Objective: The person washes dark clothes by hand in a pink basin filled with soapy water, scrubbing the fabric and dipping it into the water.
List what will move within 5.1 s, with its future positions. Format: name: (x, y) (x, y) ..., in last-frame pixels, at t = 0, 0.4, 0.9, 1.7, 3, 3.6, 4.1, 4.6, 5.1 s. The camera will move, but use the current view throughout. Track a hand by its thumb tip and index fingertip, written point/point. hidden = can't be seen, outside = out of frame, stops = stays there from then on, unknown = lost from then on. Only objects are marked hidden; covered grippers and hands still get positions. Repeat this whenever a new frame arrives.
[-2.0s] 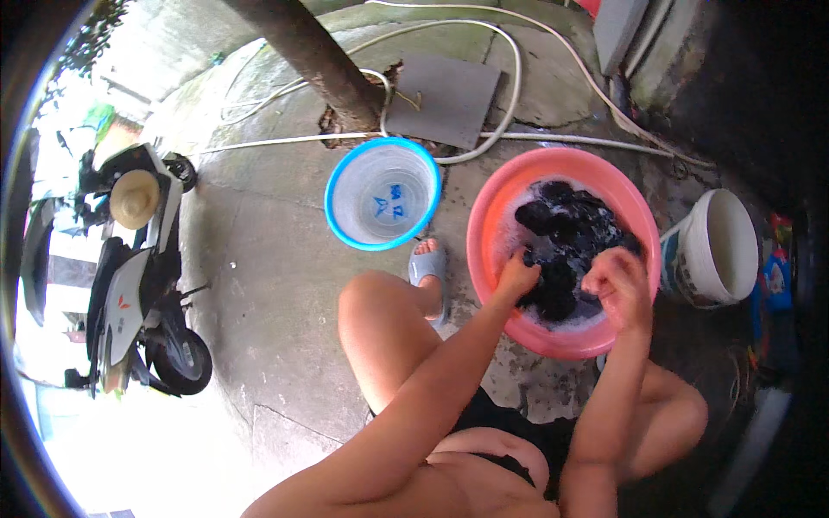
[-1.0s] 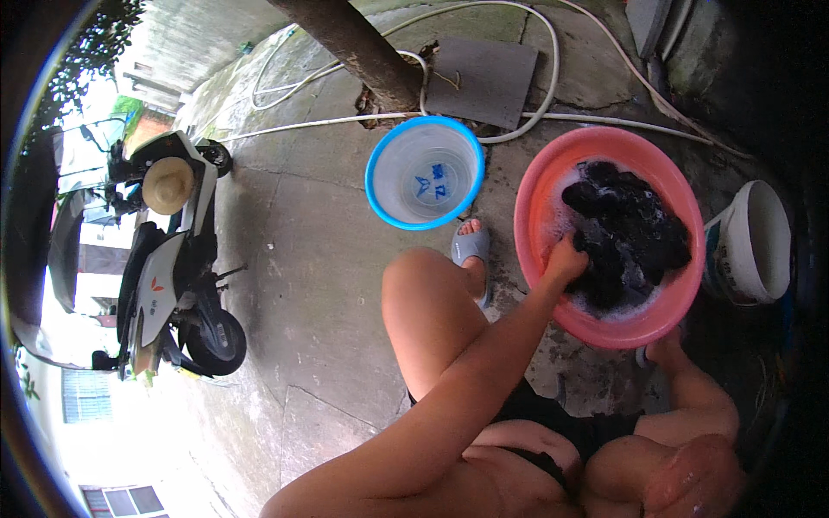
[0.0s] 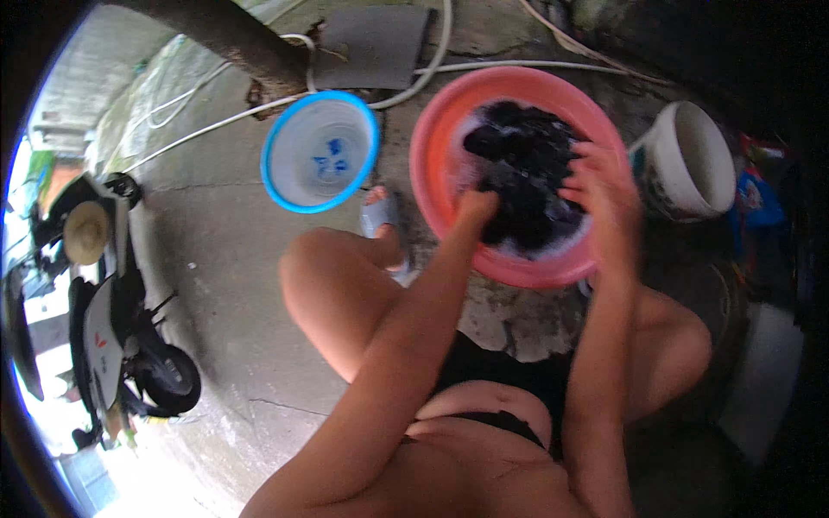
dark wet garment: (514, 218) (503, 220) (486, 196) (487, 207) (488, 190) (487, 195) (500, 208) (490, 200) (491, 209)
left hand: (490, 194)/(483, 192) (491, 180)/(498, 194) (496, 169)/(511, 177) (493, 188)/(461, 173) (497, 183)/(489, 158) (475, 155)/(488, 157) (495, 166)/(510, 165) (484, 175)/(477, 154) (495, 163)/(492, 172)
right hand: (587, 165)/(583, 149) (507, 204)/(531, 191) (485, 200)/(507, 192) (499, 210)/(521, 186) (498, 202)/(513, 185) (464, 186)/(477, 188) (517, 177)/(522, 173) (505, 189)/(522, 171) (492, 199)/(504, 190)

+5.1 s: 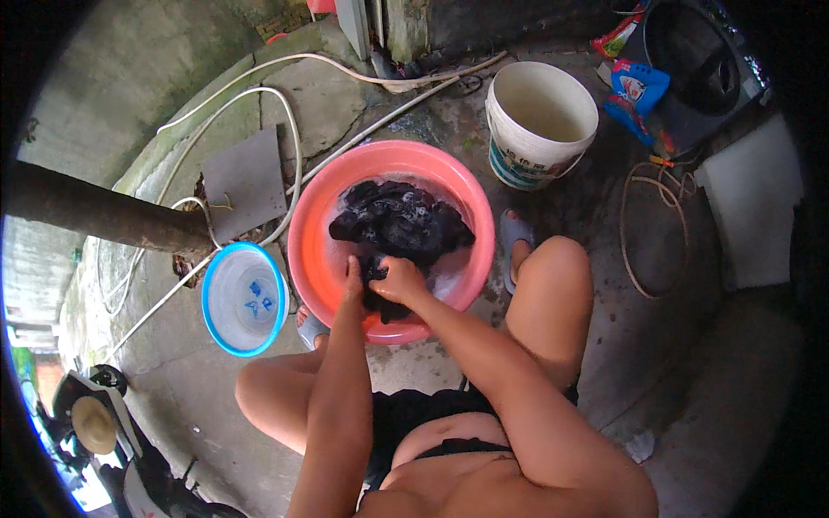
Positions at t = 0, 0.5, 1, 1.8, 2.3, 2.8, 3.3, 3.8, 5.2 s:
dark wet garment: (381, 287) (373, 275) (349, 263) (360, 272) (368, 273) (371, 263) (363, 272) (382, 285) (389, 284)
left hand: (361, 251)/(369, 256) (356, 254)/(360, 245) (350, 263)/(336, 250) (343, 260)/(352, 254) (345, 248)/(343, 240) (370, 259)/(363, 252) (346, 262)/(358, 258) (345, 259)/(359, 254) (367, 261)/(388, 262)
right hand: (372, 283)/(381, 268) (358, 284)/(358, 268) (361, 270)/(365, 258) (328, 304)/(332, 296) (371, 260)/(382, 250) (377, 260)/(380, 248) (331, 293)/(342, 281) (377, 257)/(399, 254) (386, 275)/(400, 268)

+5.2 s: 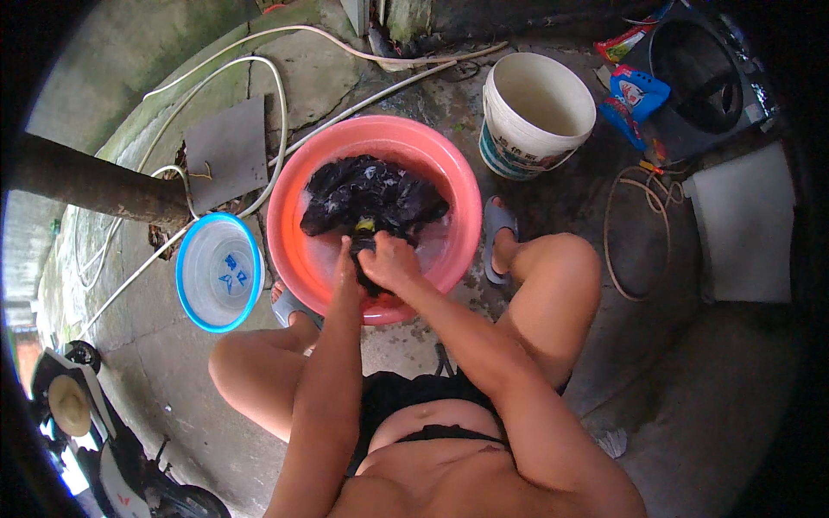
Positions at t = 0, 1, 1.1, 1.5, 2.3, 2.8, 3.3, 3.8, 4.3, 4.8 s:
dark wet garment: (368, 262) (389, 283) (390, 282) (381, 256) (333, 249) (341, 257) (401, 261) (381, 263) (348, 258) (368, 263)
left hand: (347, 236)/(368, 238) (395, 270)/(383, 271) (396, 270)/(387, 271) (366, 243)/(335, 227) (323, 230)/(345, 227) (332, 232)/(344, 229) (376, 254)/(343, 232) (375, 248)/(350, 240) (322, 244)/(349, 242) (340, 229)/(353, 227)
right hand: (366, 251)/(381, 246) (394, 252)/(393, 246) (393, 251)/(390, 244) (402, 222)/(409, 209) (324, 251)/(334, 234) (326, 256)/(337, 245) (410, 242)/(419, 223) (392, 254)/(411, 238) (306, 280)/(318, 254) (377, 245)/(389, 228)

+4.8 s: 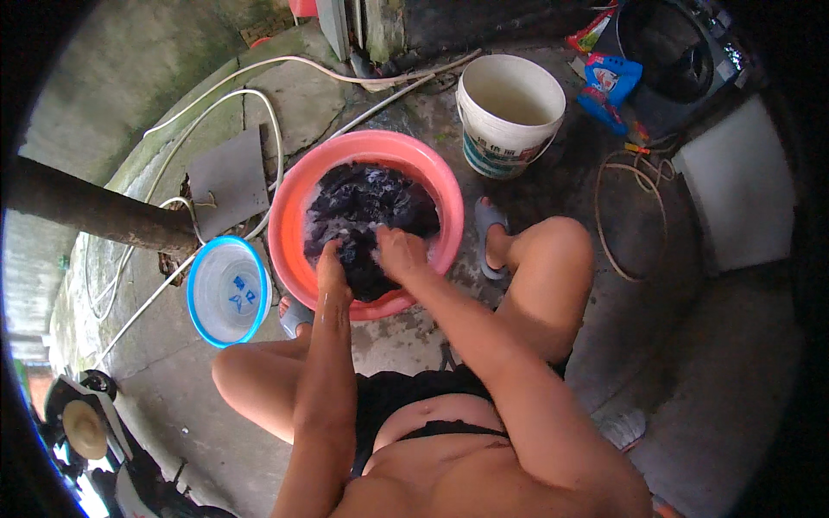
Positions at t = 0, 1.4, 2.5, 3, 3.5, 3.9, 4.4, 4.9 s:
dark wet garment: (364, 267) (352, 260) (342, 269) (356, 258) (355, 267) stops
dark wet garment: (373, 197) (373, 197) (373, 197) (373, 197) (366, 190) (359, 174) (362, 192) (321, 204)
left hand: (336, 240)/(349, 238) (332, 256)/(335, 244) (326, 241)/(343, 238) (338, 263)/(323, 246) (366, 244)/(342, 218) (370, 210)/(319, 158) (346, 201)/(328, 171) (312, 168)/(292, 160)
right hand: (372, 251)/(382, 235) (388, 276)/(384, 256) (332, 258)/(344, 252) (381, 256)/(370, 211) (377, 222)/(389, 199) (344, 184)/(355, 159) (353, 166)/(356, 143) (348, 229)/(365, 162)

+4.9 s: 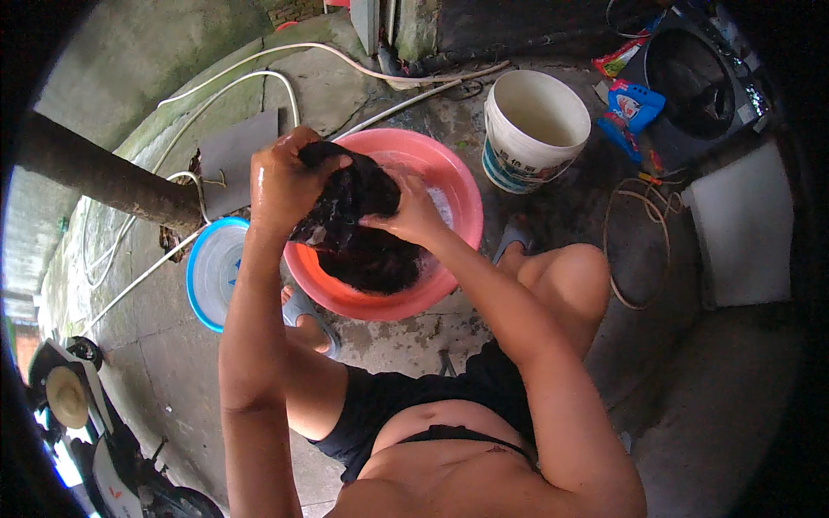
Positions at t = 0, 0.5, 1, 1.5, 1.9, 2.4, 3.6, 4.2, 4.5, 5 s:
dark wet garment: (350, 201) (348, 193) (352, 203) (336, 191) (332, 69) (321, 121) (383, 201) (401, 212) (396, 217) (380, 215)
left hand: (339, 161)/(318, 150) (341, 147)/(311, 142) (315, 159)/(300, 157) (303, 126)/(295, 123) outside (208, 63)/(194, 54) (383, 253)/(378, 228) (368, 246)/(388, 231) (386, 237)/(385, 231) (387, 232)/(393, 250)
right hand: (362, 226)/(387, 161) (392, 207)/(408, 155) (415, 160)/(405, 135) (408, 167)/(417, 89) (374, 219)/(406, 156) (402, 165)/(402, 152) (407, 251)/(412, 249) (367, 253)/(388, 221) (400, 223)/(405, 212) (418, 241)/(415, 217)

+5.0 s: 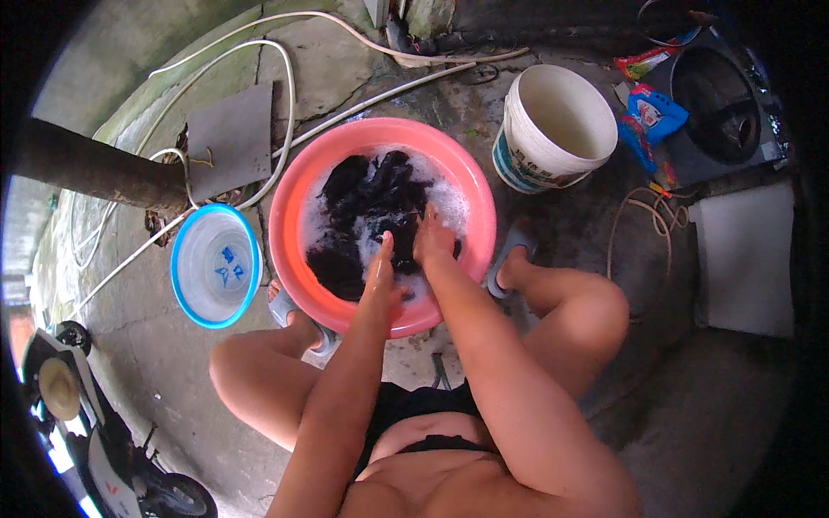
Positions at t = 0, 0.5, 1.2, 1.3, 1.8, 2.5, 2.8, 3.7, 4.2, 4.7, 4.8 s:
dark wet garment: (386, 210) (401, 223) (410, 248) (403, 253) (401, 249) (410, 235) (419, 256) (403, 263) (392, 242) (395, 241) (390, 233)
left hand: (392, 229)/(397, 244) (369, 221)/(398, 218) (399, 242)/(403, 232) (376, 247)/(373, 236) (395, 239)/(371, 257) (370, 237)/(393, 232) (411, 229)/(414, 226) (397, 250)/(364, 239) (363, 232)/(385, 229) (345, 216)/(368, 221) (338, 218)/(361, 218)
right hand: (424, 235)/(423, 209) (387, 269)/(390, 247) (427, 208)/(442, 181) (387, 224)/(400, 184) (407, 231)/(415, 218) (368, 276)/(384, 283) (430, 195)/(459, 170) (416, 231)/(433, 215) (363, 279)/(376, 262) (398, 240)/(423, 187) (372, 264)/(397, 206)

